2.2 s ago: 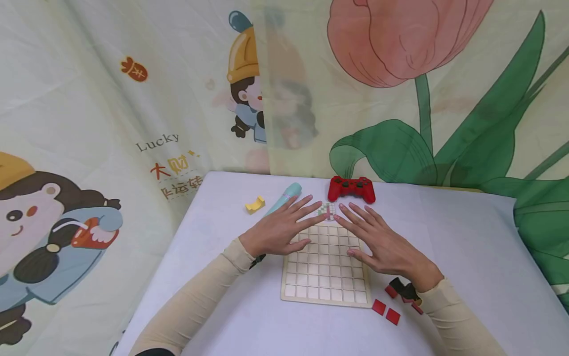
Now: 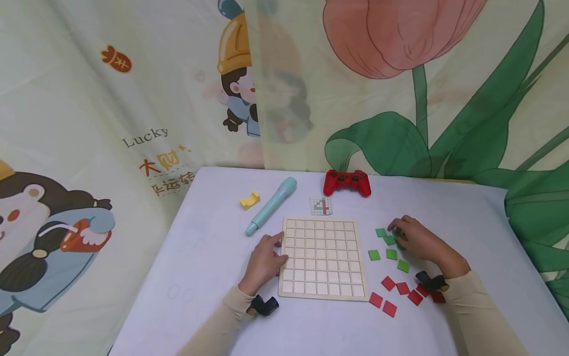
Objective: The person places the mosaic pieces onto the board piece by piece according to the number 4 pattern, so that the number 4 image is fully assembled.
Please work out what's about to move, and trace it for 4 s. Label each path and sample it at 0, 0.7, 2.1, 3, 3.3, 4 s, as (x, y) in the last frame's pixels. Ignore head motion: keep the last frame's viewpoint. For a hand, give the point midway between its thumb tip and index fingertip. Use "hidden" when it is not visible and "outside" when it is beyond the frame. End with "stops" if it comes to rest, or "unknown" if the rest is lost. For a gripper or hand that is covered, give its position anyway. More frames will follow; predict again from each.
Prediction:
green square mosaic tile: (397, 233) (398, 231) (329, 225) stops
green square mosaic tile: hidden hidden (403, 246) (405, 244) (405, 243) (369, 227)
right hand: (391, 239) (389, 235) (326, 229) (393, 240) (397, 248) (364, 231)

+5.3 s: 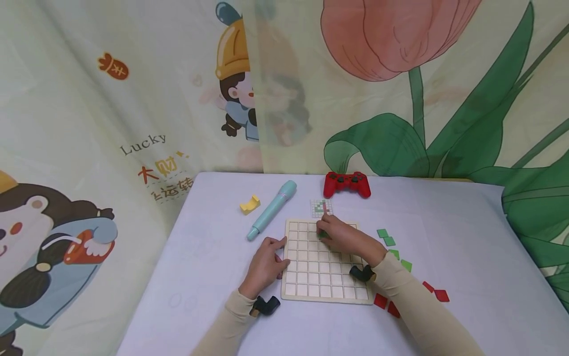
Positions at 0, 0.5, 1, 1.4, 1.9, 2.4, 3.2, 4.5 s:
lime green square mosaic tile: (377, 255) (377, 255) (377, 255) (377, 255) (377, 255) (377, 255) (328, 237) (311, 244)
right hand: (318, 240) (318, 241) (320, 241) (360, 232) (371, 259) (371, 263) (325, 245) (308, 251)

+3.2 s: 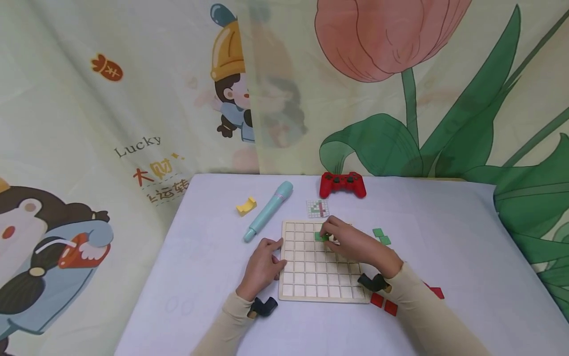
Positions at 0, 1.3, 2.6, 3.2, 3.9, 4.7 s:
lime green square mosaic tile: (325, 236) (308, 243) stops
lime green square mosaic tile: (390, 252) (390, 252) (388, 251) (354, 247) (297, 252) (299, 254)
right hand: (322, 245) (304, 251) (380, 259) (348, 255) (292, 257) (294, 259)

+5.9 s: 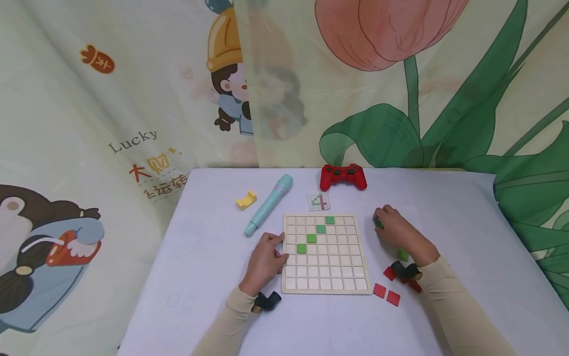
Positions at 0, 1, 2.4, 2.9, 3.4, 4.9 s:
green square mosaic tile: (379, 223) (336, 237) (297, 258) (300, 259) stops
right hand: (373, 227) (330, 242) (291, 264) (294, 263) (298, 260) (377, 238)

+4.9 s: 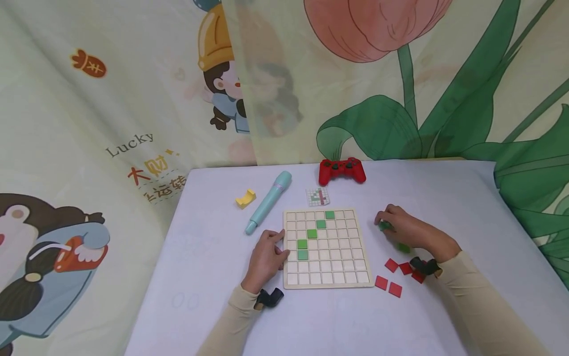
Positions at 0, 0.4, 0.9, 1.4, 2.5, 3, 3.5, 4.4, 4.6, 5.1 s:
green square mosaic tile: (385, 225) (371, 223) (334, 234) (314, 244) (312, 251) (315, 248) (317, 247) (326, 247) (341, 240) (317, 250)
right hand: (377, 231) (364, 231) (328, 240) (309, 250) (307, 257) (310, 254) (311, 253) (323, 252) (335, 247) (314, 254)

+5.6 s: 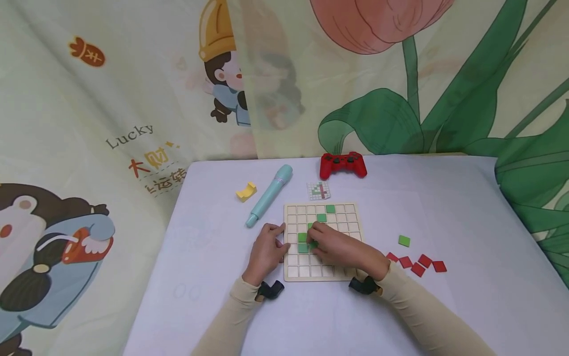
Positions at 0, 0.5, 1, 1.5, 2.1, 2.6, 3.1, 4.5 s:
green square mosaic tile: (314, 244) (330, 238) (325, 240) (312, 247) stops
lime green square mosaic tile: (404, 240) (404, 240) (404, 240) (404, 240) (404, 240) (404, 240) (404, 240) (324, 245)
right hand: (309, 250) (324, 244) (321, 247) (308, 253) (309, 254) (321, 247) (395, 240) (317, 249)

